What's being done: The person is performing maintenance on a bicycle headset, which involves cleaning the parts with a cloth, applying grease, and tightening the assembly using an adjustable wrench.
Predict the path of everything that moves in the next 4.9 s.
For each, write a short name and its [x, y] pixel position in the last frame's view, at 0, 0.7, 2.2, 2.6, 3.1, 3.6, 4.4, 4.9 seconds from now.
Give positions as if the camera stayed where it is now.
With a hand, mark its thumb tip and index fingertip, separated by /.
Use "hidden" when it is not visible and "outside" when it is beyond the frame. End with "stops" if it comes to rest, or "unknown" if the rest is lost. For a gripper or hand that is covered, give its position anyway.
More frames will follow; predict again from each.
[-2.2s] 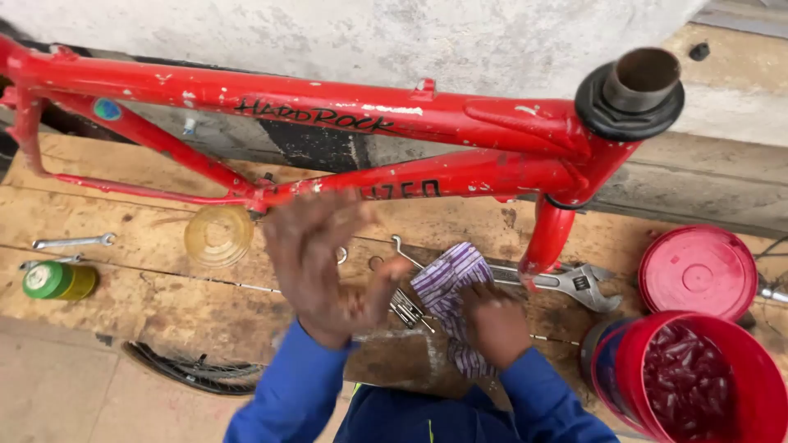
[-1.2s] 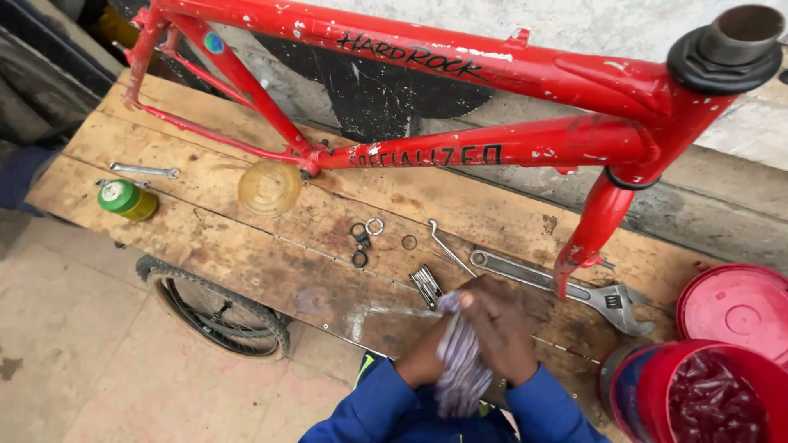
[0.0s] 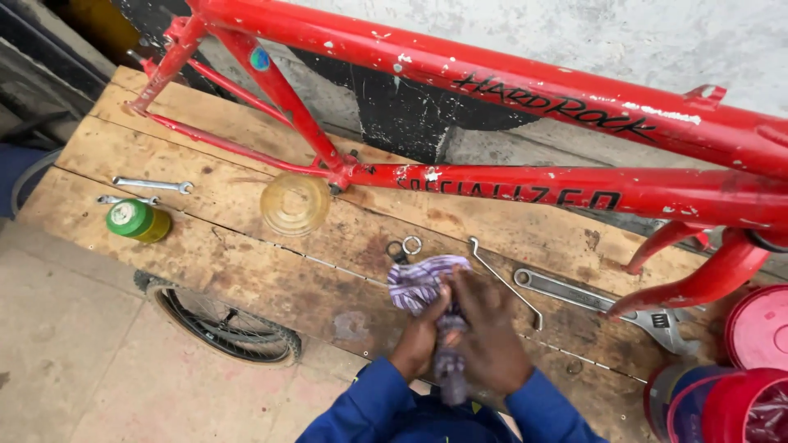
purple striped cloth: [431, 295] [418, 297] [486, 337] [486, 337] [486, 337] [486, 337] [476, 311] [609, 330]
black cable hanger ring with tab: [396, 251] [396, 251] [397, 243] [523, 286] [648, 353] [628, 333] [574, 299] [559, 294]
black headset locknut: hidden hidden hidden hidden hidden hidden [606, 289] [586, 290]
thin metal washer ring: [449, 262] [449, 262] hidden [574, 286] hidden hidden hidden hidden
left hand: [447, 288]/[460, 276] [428, 275]/[447, 288] [379, 263]/[371, 261] [530, 279]/[543, 275] [661, 324]/[699, 343] [649, 300]/[648, 331] [590, 261]/[636, 272] [586, 277]/[599, 267]
right hand: [451, 334]/[451, 275] [443, 350]/[433, 289] [403, 254]/[394, 245] [572, 302]/[563, 302] [721, 383]/[719, 355] [747, 359]/[742, 347] [540, 347]/[542, 350] [599, 337]/[605, 297]

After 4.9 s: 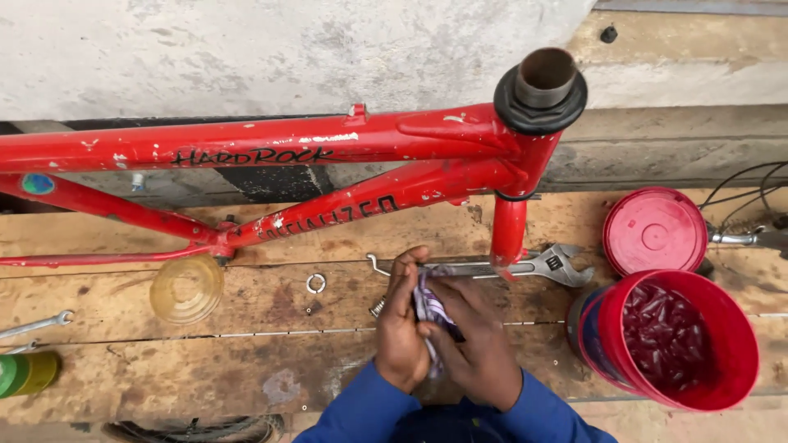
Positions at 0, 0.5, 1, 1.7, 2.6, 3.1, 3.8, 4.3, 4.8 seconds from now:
purple striped cloth: [431, 314] [431, 364] [463, 341] [444, 348] [426, 333] [431, 343] [447, 347] [455, 298] [435, 327]
black cable hanger ring with tab: [413, 287] [410, 287] [416, 308] [429, 313] hidden hidden hidden hidden hidden
black headset locknut: [424, 277] [418, 282] [413, 286] hidden [423, 282] [432, 285] [443, 293] [432, 292] [421, 290]
left hand: [411, 270]/[424, 255] [396, 278]/[408, 255] [404, 269]/[422, 244] [435, 275]/[461, 252] [417, 288]/[438, 293] [434, 297]/[448, 269] [460, 303]/[457, 279] [445, 281]/[443, 292] [409, 266]/[430, 285]
right hand: [423, 324]/[424, 283] [412, 346]/[430, 344] [473, 308]/[473, 302] [438, 291]/[428, 300] [438, 297]/[438, 288] [446, 299]/[448, 292] [449, 299]/[441, 293] [451, 288]/[463, 298] [429, 292]/[430, 296]

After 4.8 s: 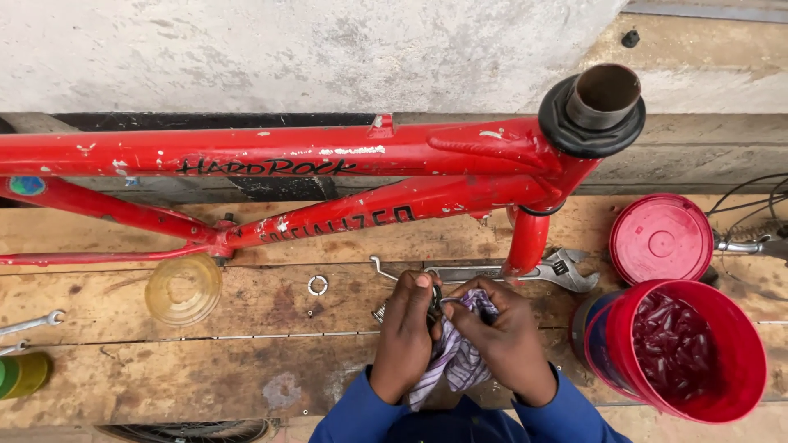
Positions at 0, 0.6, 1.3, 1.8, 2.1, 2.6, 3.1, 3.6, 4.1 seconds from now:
purple striped cloth: [458, 351] [447, 339] [481, 308] [492, 310] stops
black cable hanger ring with tab: hidden hidden hidden [419, 309] [425, 309] [457, 295] [463, 308] [495, 309] [496, 298]
black headset locknut: [435, 302] [441, 303] [449, 305] [511, 319] [485, 336] [503, 339] [525, 344] [566, 348] [567, 334]
left hand: [423, 277]/[443, 296] [443, 278]/[434, 323] [438, 264]/[433, 319] [392, 252]/[433, 277] [386, 258]/[422, 264] [436, 285]/[458, 307] [436, 299]/[440, 331] [466, 304]/[481, 326] [475, 297]/[477, 328]
right hand: [443, 305]/[444, 309] [447, 315]/[451, 310] [443, 327]/[460, 270] [510, 331]/[492, 312] [444, 330]/[447, 311] [482, 303]/[480, 328] [468, 337]/[485, 301] [505, 333]/[528, 303] [510, 322]/[525, 289]

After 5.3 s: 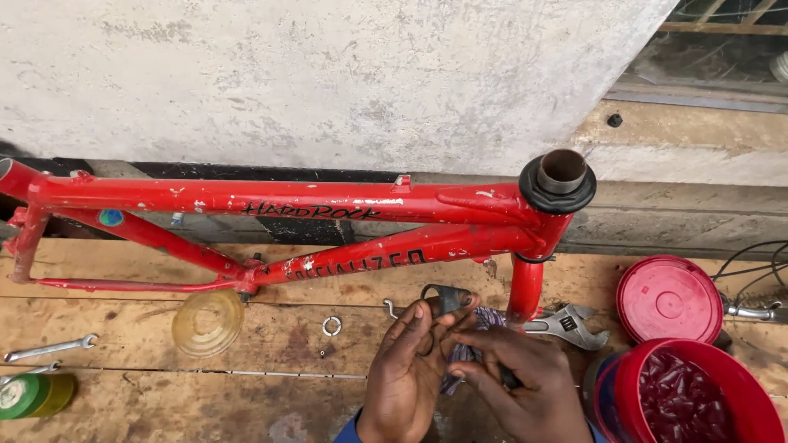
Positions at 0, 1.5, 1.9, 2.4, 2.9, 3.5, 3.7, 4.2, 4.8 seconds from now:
black cable hanger ring with tab: [442, 299] [420, 342] [437, 345] [441, 282] [486, 148] [507, 186] [498, 183] [490, 182] [479, 180]
black headset locknut: [507, 375] [536, 380] [538, 380] [639, 331] [684, 204] [696, 233] [700, 242] [652, 213] [647, 223]
thin metal washer ring: [422, 342] [482, 343] [484, 342] [577, 286] [630, 182] [690, 261] [658, 252] [592, 210] [565, 177]
left hand: [423, 308]/[455, 303] [419, 341]/[440, 335] [471, 339]/[471, 352] [492, 268]/[479, 267] [519, 181]/[515, 139] [532, 201]/[515, 138] [525, 181]/[512, 137] [537, 206]/[533, 161] [520, 171]/[528, 147]
right hand: [449, 370]/[456, 336] [482, 362]/[505, 330] [483, 360]/[497, 326] [574, 311]/[603, 256] [612, 200]/[635, 139] [672, 204]/[722, 255] [636, 271]/[627, 196] [584, 227]/[593, 166] [560, 231]/[588, 140]

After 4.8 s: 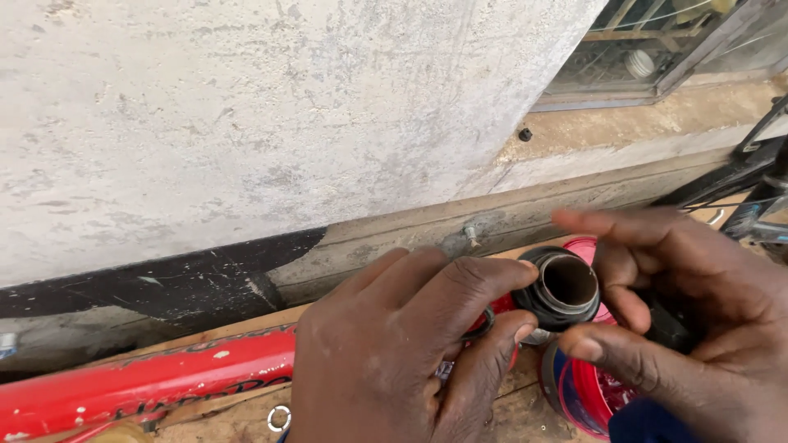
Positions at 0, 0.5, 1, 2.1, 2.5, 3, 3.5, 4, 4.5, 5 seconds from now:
black cable hanger ring with tab: [477, 325] [474, 317] [466, 302] hidden hidden hidden [315, 389] [315, 395] [369, 369] outside
black headset locknut: [666, 324] [653, 315] [634, 287] hidden hidden hidden hidden hidden hidden hidden
thin metal washer ring: [568, 284] [555, 272] [563, 274] [586, 302] [578, 315] stops
red bicycle fork: [481, 306] [481, 306] [481, 306] [488, 318] [490, 323] [490, 314] [483, 335] [486, 345] [495, 330] [495, 334]
left hand: [531, 310]/[529, 270] [534, 317]/[531, 282] [529, 326]/[528, 263] [525, 320]/[516, 314] [545, 335]/[522, 321] [444, 354]/[366, 322] [385, 366]/[327, 373] [381, 374]/[325, 388] [416, 352]/[380, 361] outside/[620, 422]
right hand: [563, 334]/[561, 213] [555, 303]/[548, 237] [555, 349]/[532, 248] [518, 321]/[590, 301] [480, 385]/[519, 304] [480, 364]/[477, 293] [490, 388]/[455, 310] [475, 393]/[487, 327] [489, 352]/[491, 277] [489, 355]/[491, 278]

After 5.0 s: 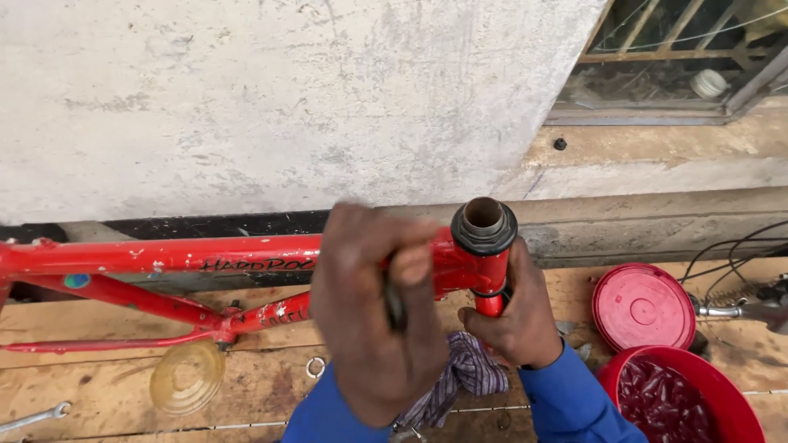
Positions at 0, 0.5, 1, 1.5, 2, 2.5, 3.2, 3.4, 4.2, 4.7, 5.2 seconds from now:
black cable hanger ring with tab: [394, 304] [522, 201] [528, 214] [425, 223] [383, 241] [426, 236] [486, 227] [520, 208] [587, 267] [588, 275] [509, 245]
black headset locknut: hidden hidden hidden [508, 301] [540, 330] [500, 311] [587, 289] [614, 264] hidden hidden [616, 276]
red bicycle fork: [489, 308] [501, 310] [485, 305] [488, 315] [474, 337] [474, 337] [474, 337] [474, 337] hidden hidden hidden
left hand: [412, 258]/[423, 231] [545, 151]/[522, 179] [580, 183]/[553, 190] [359, 194]/[465, 184] [296, 202]/[466, 180] [286, 233]/[473, 173] [471, 286]/[465, 177] [469, 282]/[449, 148] [435, 229]/[443, 149] [442, 222]/[450, 157] [461, 227]/[467, 166]
right hand: [467, 310]/[476, 244] [466, 302]/[470, 248] [462, 308]/[474, 262] [461, 323]/[472, 264] [447, 306]/[465, 258] [433, 283]/[453, 282] [506, 244]/[541, 236] [530, 231]/[579, 214] [639, 283]/[620, 253] [615, 286]/[605, 250] [584, 292]/[572, 235]

